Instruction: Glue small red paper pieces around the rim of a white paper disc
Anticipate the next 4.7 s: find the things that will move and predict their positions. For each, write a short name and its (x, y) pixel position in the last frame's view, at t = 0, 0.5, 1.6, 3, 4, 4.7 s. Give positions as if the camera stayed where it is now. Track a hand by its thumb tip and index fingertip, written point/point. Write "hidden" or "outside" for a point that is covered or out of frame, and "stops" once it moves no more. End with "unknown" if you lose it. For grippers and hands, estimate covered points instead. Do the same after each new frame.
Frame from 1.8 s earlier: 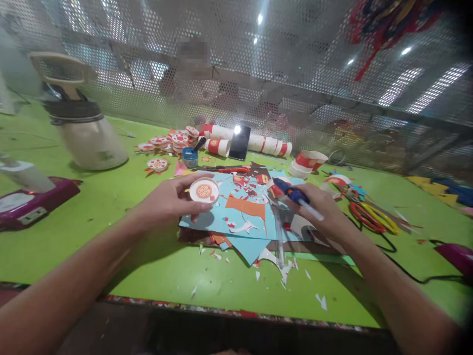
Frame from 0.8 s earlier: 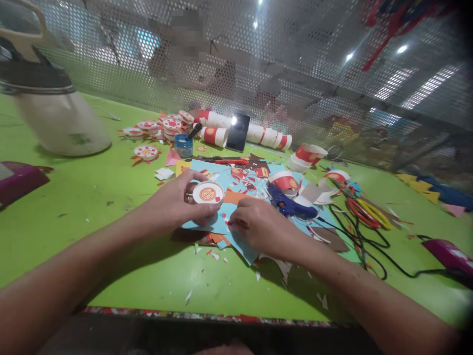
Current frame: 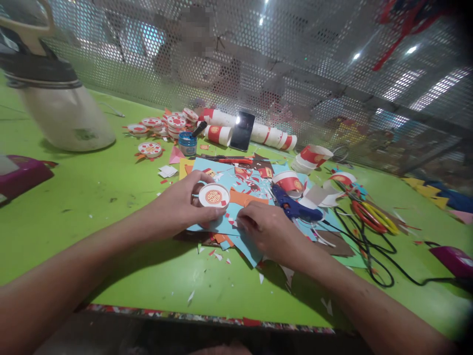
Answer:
white paper disc with orange emblem: (214, 197) (219, 201) (224, 227) (226, 221) stops
small red paper piece: (234, 225) (250, 210) hidden (241, 222) (241, 223) (239, 220)
left hand: (227, 211)/(215, 188) (232, 216)/(222, 194) (233, 251)/(234, 222) (231, 248)/(230, 214) (232, 248)/(231, 216) (236, 246)/(229, 214)
right hand: (242, 219)/(238, 226) (248, 207)/(249, 220) (253, 232)/(239, 233) (246, 228)/(252, 238) (247, 226)/(245, 235) (248, 222)/(238, 225)

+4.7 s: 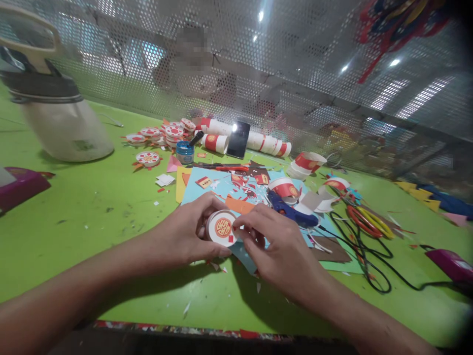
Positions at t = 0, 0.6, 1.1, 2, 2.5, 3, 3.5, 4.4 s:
left hand: (232, 254)/(225, 221) (231, 257)/(227, 224) (229, 254)/(225, 221) (231, 259)/(227, 225) (231, 252)/(227, 214) (234, 229)/(233, 207) (232, 224)/(227, 217) (234, 232)/(229, 219)
right hand: (244, 230)/(234, 232) (242, 233)/(233, 238) (255, 233)/(242, 236) (250, 243)/(239, 241) (253, 228)/(249, 229) (240, 229)/(238, 237) (236, 235)/(233, 245) (233, 236)/(232, 247)

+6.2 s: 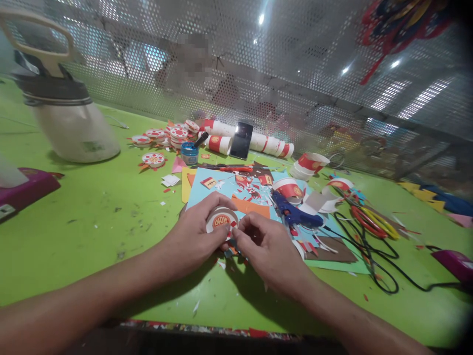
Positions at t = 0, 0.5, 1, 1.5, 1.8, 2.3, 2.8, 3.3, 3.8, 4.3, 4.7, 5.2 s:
white paper disc with orange emblem: (221, 224) (221, 225) (222, 225) (222, 226) (222, 226) (222, 226) (221, 226) (222, 226) (222, 227) (220, 217) (223, 220) (230, 237)
small red paper piece: (234, 224) (234, 225) (235, 226) (234, 226) (234, 227) (235, 226) (234, 227) (233, 224) (233, 221) (232, 218) (234, 226) (238, 246)
left hand: (231, 225)/(234, 216) (232, 227)/(234, 220) (233, 227)/(234, 220) (232, 226)/(234, 219) (233, 227)/(236, 221) (233, 229)/(236, 222) (232, 227)/(235, 220) (231, 232)/(236, 220) (228, 238)/(235, 219) (219, 231)/(232, 204) (221, 240)/(241, 203) (236, 263)/(260, 218)

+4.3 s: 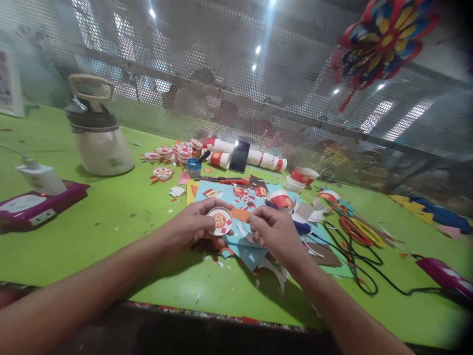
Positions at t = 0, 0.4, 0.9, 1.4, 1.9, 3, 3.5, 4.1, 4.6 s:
white paper disc with orange emblem: (220, 221) (222, 223) (227, 236) (239, 211) (240, 210) (230, 208) (213, 186) (225, 210) (225, 210)
blue hot glue gun: (297, 226) (297, 226) (297, 226) (297, 226) (297, 226) (297, 226) (297, 226) (297, 226) (281, 219)
small red paper piece: (229, 222) (231, 228) (233, 244) (240, 220) (239, 219) (231, 218) (212, 192) (221, 219) (224, 218)
left hand: (218, 232)/(229, 211) (220, 238)/(237, 210) (231, 255)/(251, 222) (236, 223)/(239, 194) (249, 225)/(243, 197) (236, 221)/(235, 195) (224, 196)/(216, 177) (228, 221)/(229, 201) (229, 221)/(227, 202)
right hand: (250, 218)/(250, 227) (252, 212)/(248, 223) (236, 235)/(238, 242) (250, 220)/(248, 223) (250, 217)/(248, 223) (264, 203)/(263, 218) (248, 226)/(245, 232) (267, 213)/(266, 220) (293, 228)/(278, 215)

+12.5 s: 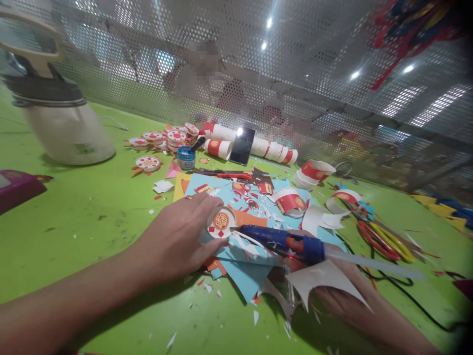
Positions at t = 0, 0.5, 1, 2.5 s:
white paper disc with orange emblem: (221, 222) (221, 224) (218, 218) (210, 205)
blue hot glue gun: (285, 244) (282, 247) (312, 222) (302, 217)
small red paper piece: (221, 234) (220, 235) (218, 230) (204, 214)
white paper scrap with curved cutouts: (325, 279) (320, 286) (360, 290) hidden
left hand: (222, 235)/(222, 210) (221, 234)/(222, 213) (219, 230)/(215, 212) (218, 216)/(208, 198)
right hand: (305, 283)/(293, 284) (304, 283)/(281, 245) (308, 237)/(300, 214) (245, 244)/(242, 251)

